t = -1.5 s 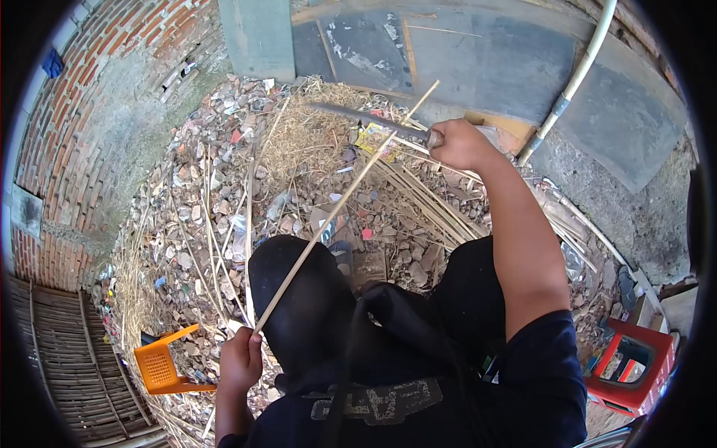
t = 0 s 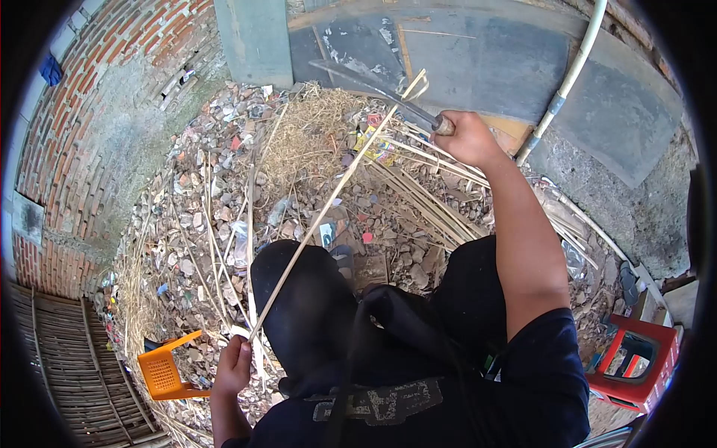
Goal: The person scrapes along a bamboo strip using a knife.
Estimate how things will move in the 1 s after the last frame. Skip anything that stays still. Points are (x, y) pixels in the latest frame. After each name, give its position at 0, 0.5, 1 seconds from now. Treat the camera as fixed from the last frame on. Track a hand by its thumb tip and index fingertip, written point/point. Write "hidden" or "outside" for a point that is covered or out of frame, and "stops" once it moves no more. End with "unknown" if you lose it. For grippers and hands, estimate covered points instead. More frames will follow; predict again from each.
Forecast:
long knife with wooden handle: (384, 93) (326, 176) (349, 127)
right hand: (438, 140)/(436, 128) (407, 173)/(403, 163) (420, 158)/(418, 148)

